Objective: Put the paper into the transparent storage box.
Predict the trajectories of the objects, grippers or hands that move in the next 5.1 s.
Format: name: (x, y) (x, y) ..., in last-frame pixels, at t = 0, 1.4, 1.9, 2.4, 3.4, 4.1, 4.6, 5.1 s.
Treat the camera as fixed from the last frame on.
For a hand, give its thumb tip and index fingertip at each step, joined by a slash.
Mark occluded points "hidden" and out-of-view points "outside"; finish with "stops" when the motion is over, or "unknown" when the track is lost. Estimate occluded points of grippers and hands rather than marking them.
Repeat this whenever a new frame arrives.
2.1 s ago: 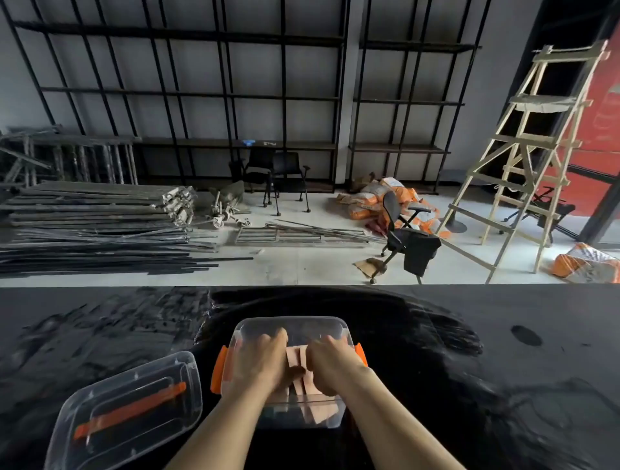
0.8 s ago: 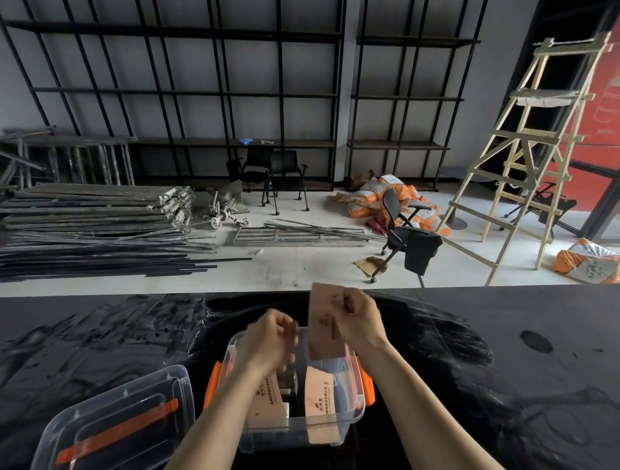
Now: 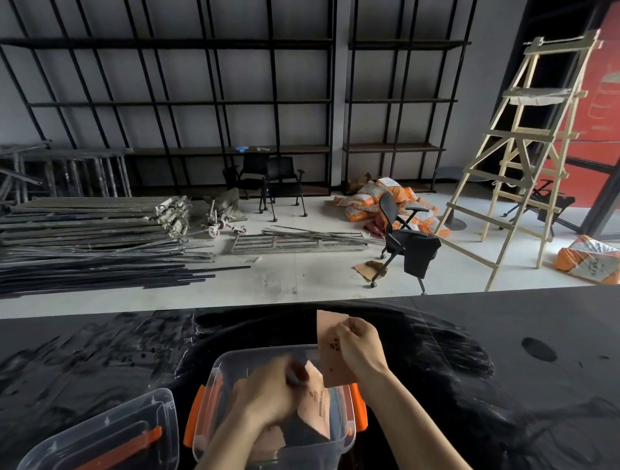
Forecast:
brown printed paper cards: (335, 349) (296, 360) (305, 355) (303, 359) (282, 315) (287, 323) (283, 316) (283, 324)
left hand: (302, 382)/(306, 377) (253, 349)/(237, 327) (249, 389)/(248, 369) (267, 413)/(245, 357) (280, 313)/(277, 301) (287, 315)/(271, 273) (275, 306)/(277, 286) (282, 309)/(282, 317)
right hand: (341, 327)/(335, 334) (299, 344)/(294, 348) (317, 334)/(309, 334) (312, 335)/(306, 333) (285, 321)/(282, 321) (278, 341)/(295, 339) (283, 316)/(283, 333) (290, 326)/(286, 339)

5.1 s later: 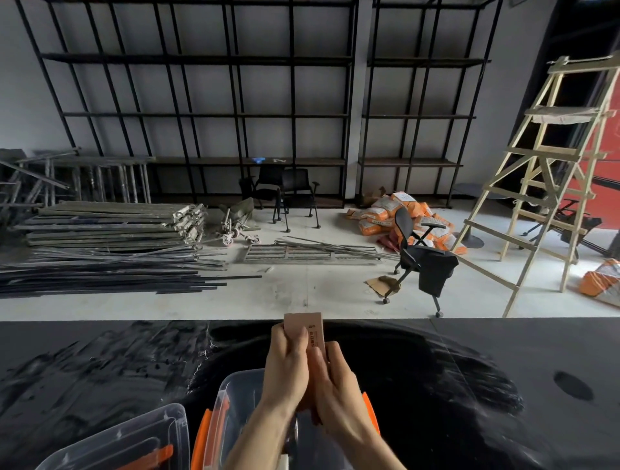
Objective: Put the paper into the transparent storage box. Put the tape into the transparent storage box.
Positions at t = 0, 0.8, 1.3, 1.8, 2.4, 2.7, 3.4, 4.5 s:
brown printed paper cards: (305, 347) (328, 424) (326, 448) (332, 456) (328, 439) (330, 451) (317, 454) (317, 454)
clear tape roll: hidden hidden hidden hidden hidden hidden (285, 433) (247, 416)
left hand: (303, 330)/(303, 338) (315, 405)/(306, 396) (316, 435)/(315, 425) (324, 431)/(317, 411) (312, 445)/(317, 428) (314, 448)/(324, 424) (301, 421)/(319, 406) (254, 413)/(253, 397)
right hand: (312, 349)/(307, 363) (346, 381)/(346, 365) (350, 384)/(349, 363) (350, 385)/(349, 363) (351, 375)/(348, 354) (349, 383)/(347, 362) (387, 373)/(381, 360) (367, 435)/(377, 401)

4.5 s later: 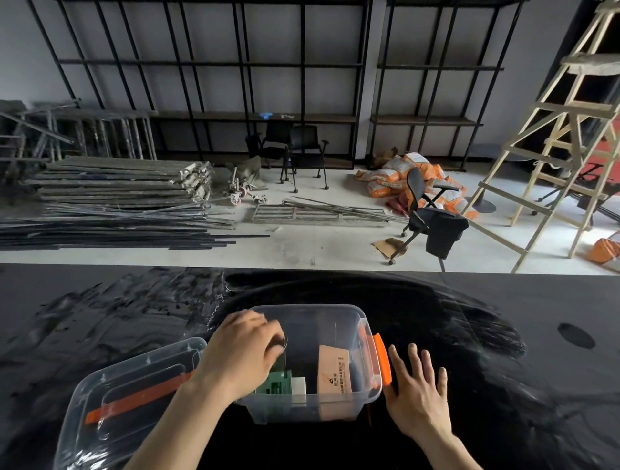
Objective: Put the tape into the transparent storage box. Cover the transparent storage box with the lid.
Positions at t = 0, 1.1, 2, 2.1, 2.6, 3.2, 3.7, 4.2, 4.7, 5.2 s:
transparent lid with orange handle: (134, 402) (134, 402) (134, 402) (134, 402) (154, 396) (159, 289) (311, 257) (327, 236) (319, 332) (319, 348)
white tape roll: (298, 389) (288, 375) (281, 379) stops
left hand: (285, 344)/(283, 331) (261, 324)/(261, 307) (260, 313)/(247, 296) (230, 304)/(223, 295) (83, 390)/(66, 405) (82, 273)/(91, 295) (239, 262)/(252, 258) (249, 224)/(261, 220) (262, 306)/(259, 289) (275, 323)/(255, 317)
right hand: (385, 373)/(396, 346) (297, 384)/(298, 373) (288, 306)/(290, 322) (264, 287)/(264, 295) (171, 359)/(209, 342) (208, 264)/(224, 255) (375, 265)/(378, 249) (403, 226)/(394, 235) (366, 299)/(380, 320) (362, 329)/(395, 322)

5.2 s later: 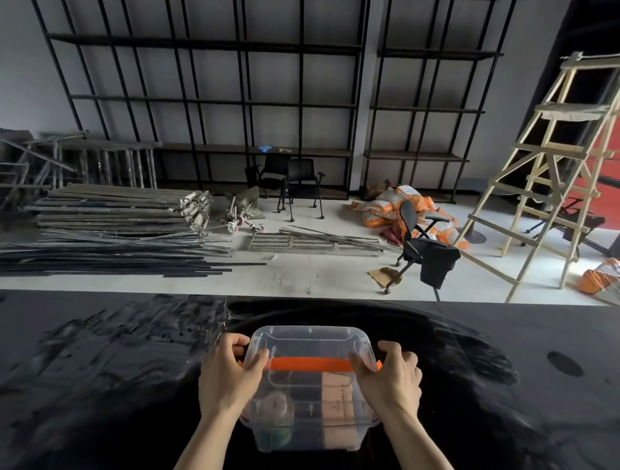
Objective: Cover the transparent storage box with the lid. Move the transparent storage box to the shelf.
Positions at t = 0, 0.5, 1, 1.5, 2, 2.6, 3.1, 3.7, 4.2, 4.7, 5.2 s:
transparent storage box with orange latches: (310, 402) (310, 395) (314, 362) (315, 362) (431, 384) outside hidden hidden hidden hidden hidden
transparent lid with orange handle: (310, 372) (310, 374) (314, 341) (315, 340) (431, 358) outside hidden hidden hidden hidden hidden
left hand: (268, 349)/(249, 343) (267, 356)/(266, 376) (269, 321)/(256, 317) (272, 329)/(257, 315) (387, 337)/(366, 314) outside unknown
right hand: (350, 352)/(381, 344) (345, 362)/(359, 383) (350, 329)/(363, 343) (354, 329)/(370, 330) (487, 354)/(499, 369) outside unknown

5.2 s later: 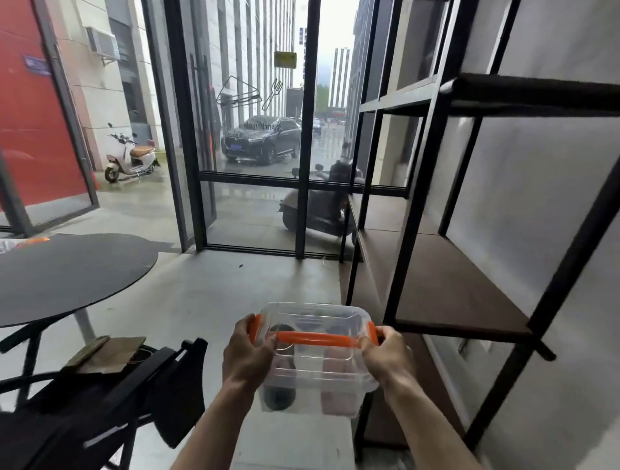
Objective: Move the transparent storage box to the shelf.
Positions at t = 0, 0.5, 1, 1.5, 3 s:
transparent storage box with orange latches: (313, 366) (293, 249) (330, 211) (389, 212) (401, 249)
transparent lid with orange handle: (313, 341) (294, 239) (331, 205) (392, 207) (406, 248)
left hand: (279, 331)/(255, 312) (276, 232)/(262, 226) (320, 199)/(311, 194) (382, 201)/(379, 196) (401, 238)/(408, 235)
right hand: (359, 330)/(367, 328) (316, 233)/(323, 236) (347, 204)/(352, 207) (407, 209)/(416, 213) (413, 255)/(426, 264)

